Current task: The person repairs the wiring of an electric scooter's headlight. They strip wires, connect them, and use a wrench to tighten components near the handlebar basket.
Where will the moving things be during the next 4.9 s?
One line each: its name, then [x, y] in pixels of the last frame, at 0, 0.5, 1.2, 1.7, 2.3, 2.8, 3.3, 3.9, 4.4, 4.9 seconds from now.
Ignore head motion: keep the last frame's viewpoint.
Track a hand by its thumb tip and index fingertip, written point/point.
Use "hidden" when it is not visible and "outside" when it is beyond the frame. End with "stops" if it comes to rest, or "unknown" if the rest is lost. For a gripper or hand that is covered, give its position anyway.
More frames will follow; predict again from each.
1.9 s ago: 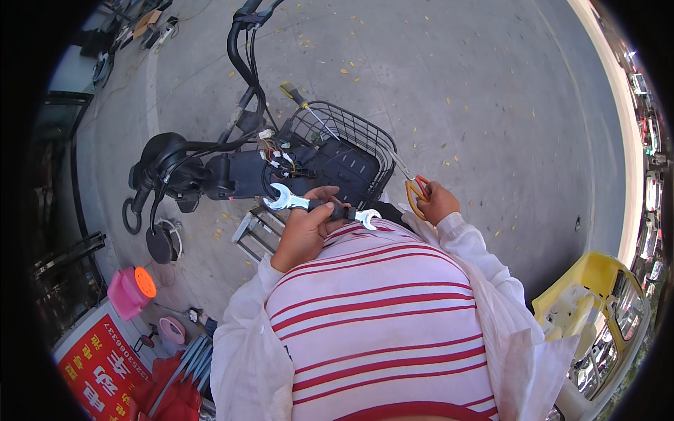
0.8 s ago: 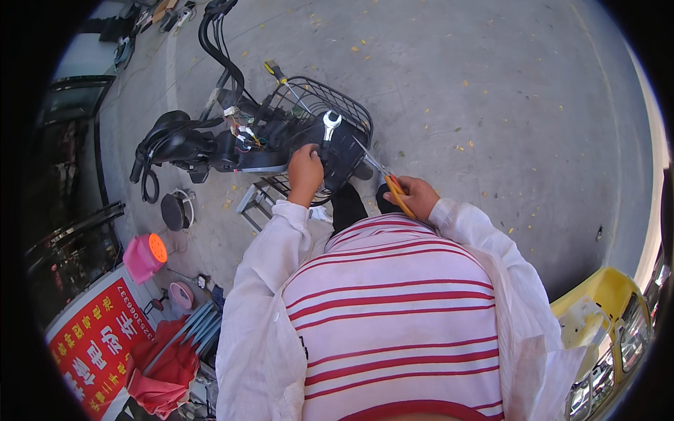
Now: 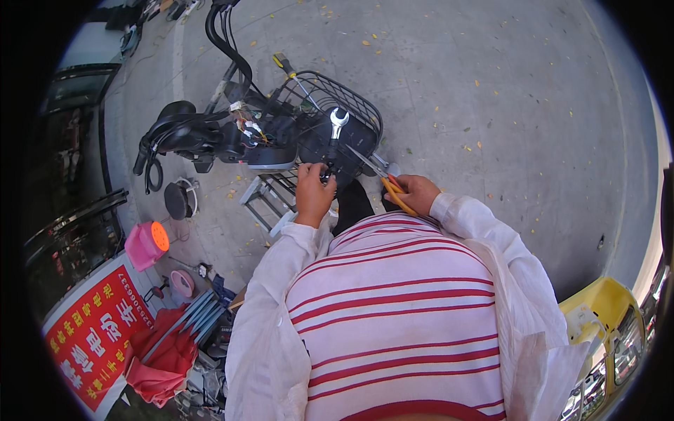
scissors with orange and red handles: [385, 179] [385, 184] [378, 171] [363, 158] [365, 158] [363, 106] [351, 110] [338, 107] stops
small piece of black electrical tape: hidden hidden hidden hidden hidden [302, 203] [270, 180] [243, 159] [244, 157] [243, 152]
left hand: [332, 178]/[326, 169] [335, 181]/[330, 181] [340, 191]/[335, 191] [339, 190]/[334, 187] [334, 196]/[329, 191] [308, 202]/[304, 201] [270, 182]/[269, 178] [245, 173]/[240, 165] [243, 170]/[235, 151] [243, 155]/[247, 154]
right hand: [386, 197]/[391, 190] [383, 194]/[398, 190] [373, 176]/[408, 179] [359, 169]/[393, 152] [365, 170]/[388, 157] [373, 125]/[385, 115] [358, 133]/[372, 124] [241, 153]/[250, 165] [251, 156]/[256, 158] [238, 153]/[245, 153]

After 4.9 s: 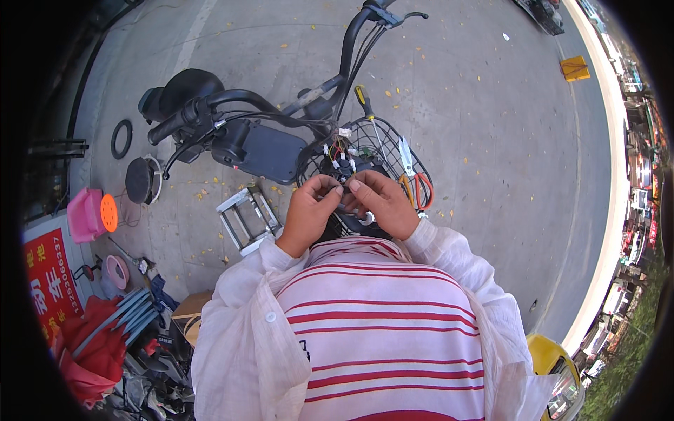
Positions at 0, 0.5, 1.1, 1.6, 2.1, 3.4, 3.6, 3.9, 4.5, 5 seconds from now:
small piece of black electrical tape: [344, 188] [359, 167] [350, 148] [357, 146] [348, 145] [348, 142] [349, 142] [355, 146] [349, 144] [347, 144]
left hand: [339, 190]/[340, 189] [318, 161]/[322, 157] [340, 149]/[333, 150] [341, 150]/[342, 149] stops
right hand: [351, 190]/[348, 190] [364, 166]/[362, 168] [356, 144]/[354, 145] [364, 148]/[361, 145] [354, 145]/[351, 143] [355, 146]/[347, 147] [355, 146]/[348, 148] [360, 147]/[363, 149] [350, 147]/[351, 152] [349, 146]/[349, 149]

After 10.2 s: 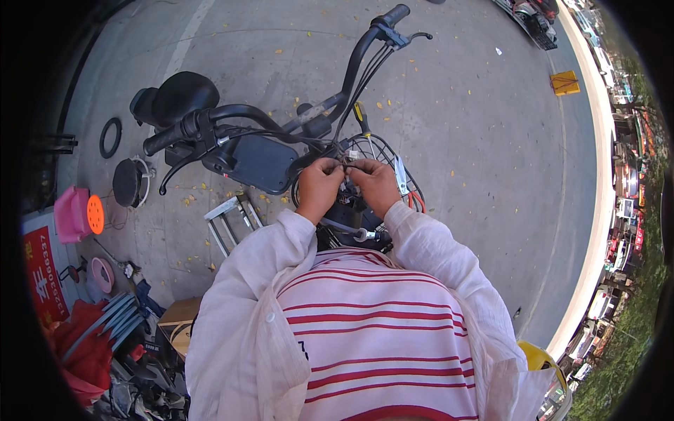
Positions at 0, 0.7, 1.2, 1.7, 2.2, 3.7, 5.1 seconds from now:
small piece of black electrical tape: [345, 165] [336, 173] [329, 169] [328, 168] [327, 168] [337, 166] [339, 166]

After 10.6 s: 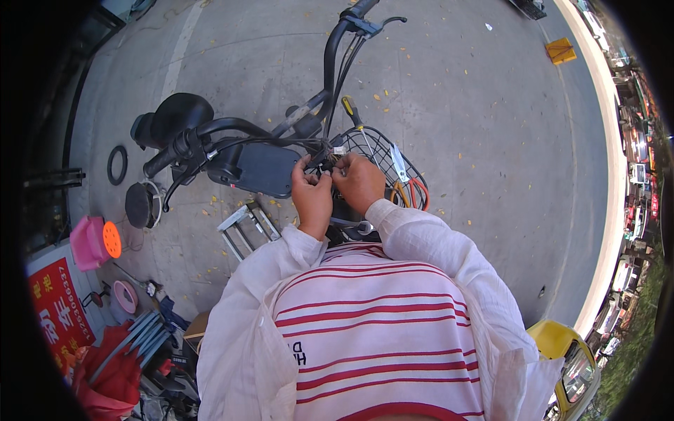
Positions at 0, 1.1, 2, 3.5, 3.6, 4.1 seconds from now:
left hand: [324, 172]/[318, 167] [330, 162]/[332, 165] [335, 163]/[338, 162] [337, 167]/[337, 163] [336, 165]/[338, 163] [329, 161]/[332, 164]

